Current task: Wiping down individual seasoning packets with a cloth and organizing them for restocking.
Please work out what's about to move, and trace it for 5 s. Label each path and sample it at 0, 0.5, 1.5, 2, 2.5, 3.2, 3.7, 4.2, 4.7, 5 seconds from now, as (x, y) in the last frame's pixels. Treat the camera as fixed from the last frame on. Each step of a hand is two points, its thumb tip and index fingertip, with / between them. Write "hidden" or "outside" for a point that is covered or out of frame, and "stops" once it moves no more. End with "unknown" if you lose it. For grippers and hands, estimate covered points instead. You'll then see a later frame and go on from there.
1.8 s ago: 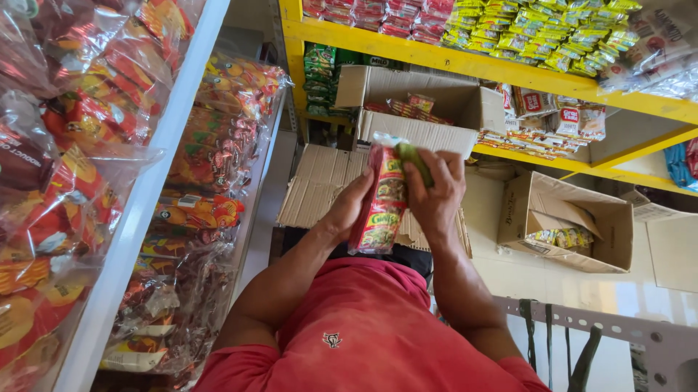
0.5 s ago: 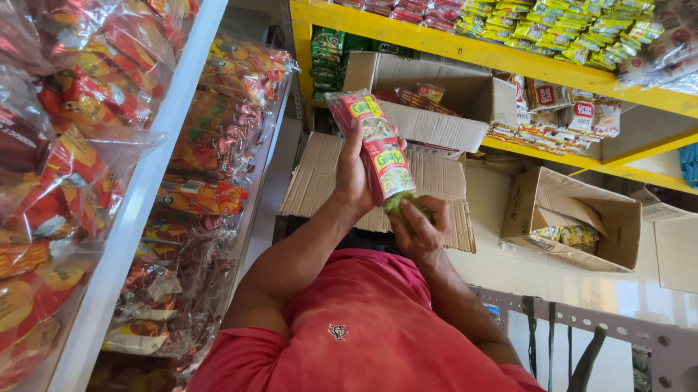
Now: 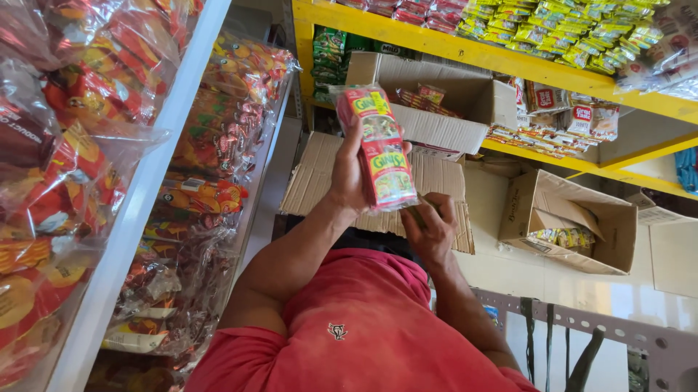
red Ginisa seasoning packet bundle: (377, 148) (384, 147) (392, 198) (384, 191) (402, 209) (398, 209) (393, 215) stops
green wiping cloth: (421, 215) (424, 208) (430, 194) (418, 231) (443, 176) (407, 197) (398, 201) (431, 197) (442, 189) (444, 195)
left hand: (356, 116)/(385, 118) (371, 126)/(394, 125) (378, 170)/(397, 172) (386, 170)/(390, 174) (409, 211)/(408, 185) (406, 217)/(409, 194) (404, 222)/(405, 215) (406, 225)/(410, 191) (406, 226)/(407, 199) (408, 222)/(410, 188)
right hand: (402, 207)/(409, 201) (415, 213)/(426, 201) (424, 196)/(430, 186) (406, 234)/(414, 222) (434, 178)/(444, 168) (400, 199)/(408, 184) (395, 203)/(401, 190) (425, 196)/(430, 185) (433, 188)/(441, 178) (438, 194)/(447, 184)

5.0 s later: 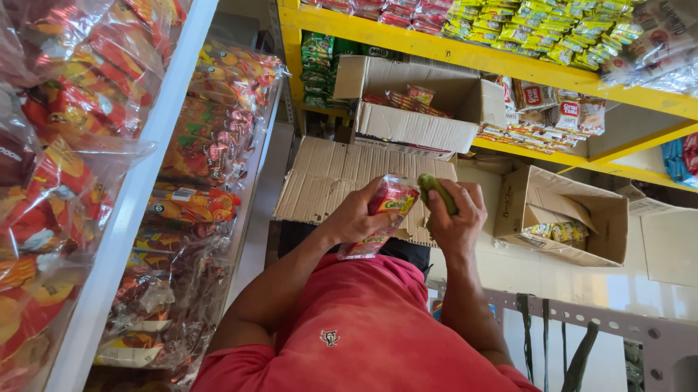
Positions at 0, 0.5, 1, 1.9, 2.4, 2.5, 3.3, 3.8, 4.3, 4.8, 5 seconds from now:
red Ginisa seasoning packet bundle: (385, 211) (369, 158) (366, 159) (364, 165) (366, 166) (368, 167) (380, 173) (381, 179) (378, 172) (375, 183) (361, 167)
green wiping cloth: (435, 192) (400, 219) (393, 218) (396, 187) (400, 189) (399, 189) (405, 178) (403, 177) (401, 192) (397, 187) (405, 222)
left hand: (400, 219)/(401, 185) (363, 163)/(354, 139) (366, 162)/(347, 143) (375, 172)/(353, 164) (378, 173)/(355, 169) (380, 173)/(357, 169) (384, 179)/(374, 169) (388, 189)/(379, 175) (383, 176)/(370, 161) (378, 181)/(372, 167) (351, 154)/(352, 146)
right hand: (430, 190)/(438, 180) (388, 225)/(399, 211) (381, 222)/(392, 209) (385, 185)/(396, 187) (391, 187)/(404, 189) (387, 185)/(401, 186) (393, 172)/(408, 170) (392, 170)/(407, 167) (392, 191)/(406, 188) (384, 187)/(399, 182) (391, 225)/(399, 215)

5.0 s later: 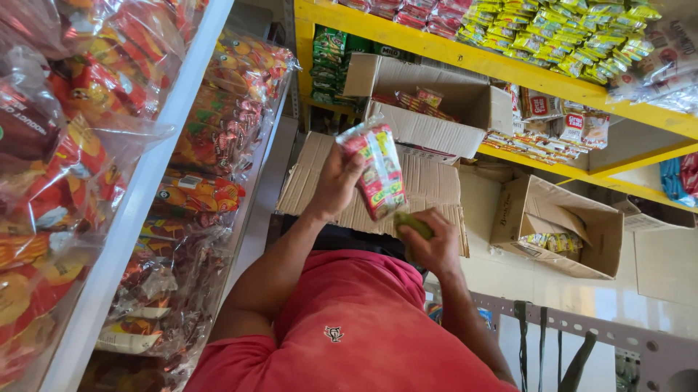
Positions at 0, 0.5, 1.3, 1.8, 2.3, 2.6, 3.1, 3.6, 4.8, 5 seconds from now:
red Ginisa seasoning packet bundle: (374, 169) (386, 192) (371, 175) (386, 178) (399, 174) (386, 166) (393, 205) (387, 177) (374, 212) (373, 175)
green wiping cloth: (412, 225) (402, 193) (417, 233) (399, 243) (422, 208) (387, 214) (411, 158) (406, 201) (403, 179) (384, 199)
left hand: (365, 155)/(366, 147) (387, 172)/(387, 176) (357, 143)/(363, 142) (388, 158)/(378, 147) (401, 162)/(389, 153) (366, 148)/(383, 140) (386, 167)/(412, 167) (365, 151)/(395, 154) (372, 179)/(394, 187) (355, 145)/(381, 147)
right hand: (399, 228)/(407, 218) (396, 194)/(408, 183) (425, 218)/(421, 215) (399, 228)/(405, 191) (392, 218)/(417, 193) (385, 230)/(392, 207) (403, 160)/(414, 146) (397, 201)/(409, 188) (392, 180)/(400, 168) (382, 203)/(390, 191)

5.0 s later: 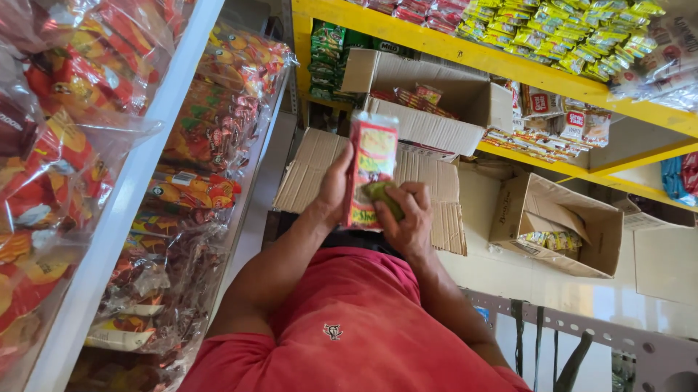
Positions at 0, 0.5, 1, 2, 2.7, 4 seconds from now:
red Ginisa seasoning packet bundle: (371, 171) (368, 159) (363, 159) (379, 162) (370, 169) (392, 199)
green wiping cloth: (383, 196) (389, 198) (395, 196) (403, 227) (394, 238) (422, 203)
left hand: (353, 140)/(380, 143) (342, 137)/(358, 132) (329, 137)/(346, 131) (363, 145)/(387, 145) (359, 153)/(376, 155) (390, 176)/(393, 164)
right hand: (381, 200)/(389, 187) (377, 204)/(387, 192) (385, 200)/(398, 191) (407, 224)/(409, 208) (391, 236)/(395, 221) (415, 202)/(421, 192)

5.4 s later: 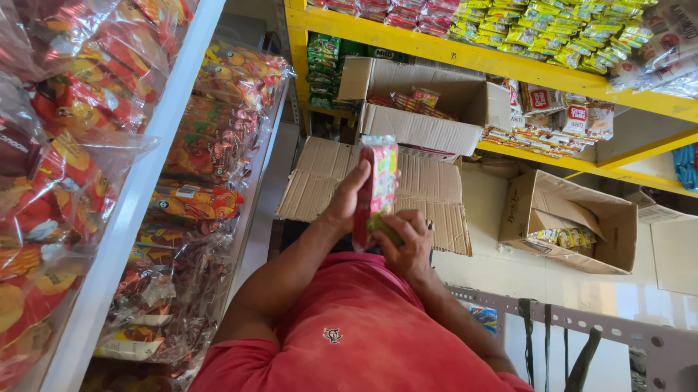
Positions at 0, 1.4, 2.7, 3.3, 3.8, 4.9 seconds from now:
red Ginisa seasoning packet bundle: (375, 192) (373, 210) (374, 211) (363, 192) (367, 194) (360, 181)
green wiping cloth: (385, 228) (411, 181) (422, 198) (397, 226) (399, 198) (407, 218)
left hand: (365, 163)/(383, 158) (393, 216)/(399, 184) (385, 216)/(391, 199) (354, 159)/(381, 150) (353, 170)/(368, 163) (336, 153)/(353, 149)
right hand: (374, 231)/(383, 214) (404, 174)/(412, 162) (409, 195)/(415, 189) (387, 229)/(395, 215) (388, 199)/(393, 191) (414, 184)/(398, 191)

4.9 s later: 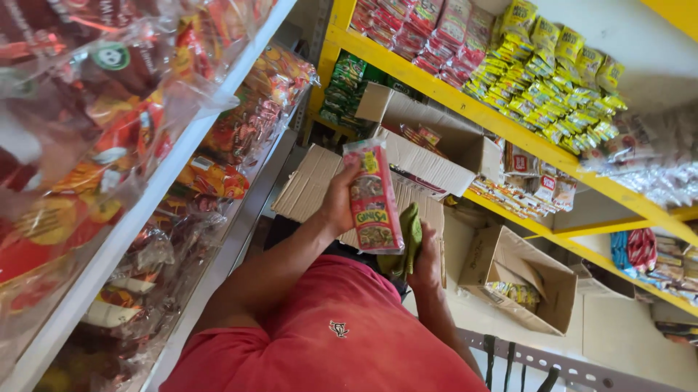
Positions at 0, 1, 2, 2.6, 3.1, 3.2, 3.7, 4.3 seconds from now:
red Ginisa seasoning packet bundle: (373, 196) (390, 184) (385, 223) (383, 181) (380, 205) (368, 192) (336, 174) (320, 191)
green wiping cloth: (406, 242) (390, 217) (401, 171) (392, 245) (407, 224) (388, 254) (418, 221) (407, 213)
left hand: (358, 163)/(373, 164) (381, 160)/(400, 166) (390, 186)/(407, 184) (363, 154)/(388, 155) (360, 173)/(386, 178) (345, 166)/(372, 169) (325, 161)/(337, 161) (316, 179)/(316, 180)
right hand: (422, 212)/(403, 215) (381, 222)/(385, 206) (402, 173)/(407, 163) (393, 240)/(398, 226) (401, 225)/(405, 213) (388, 243)/(392, 231) (412, 217)/(425, 208) (408, 216)/(411, 206)

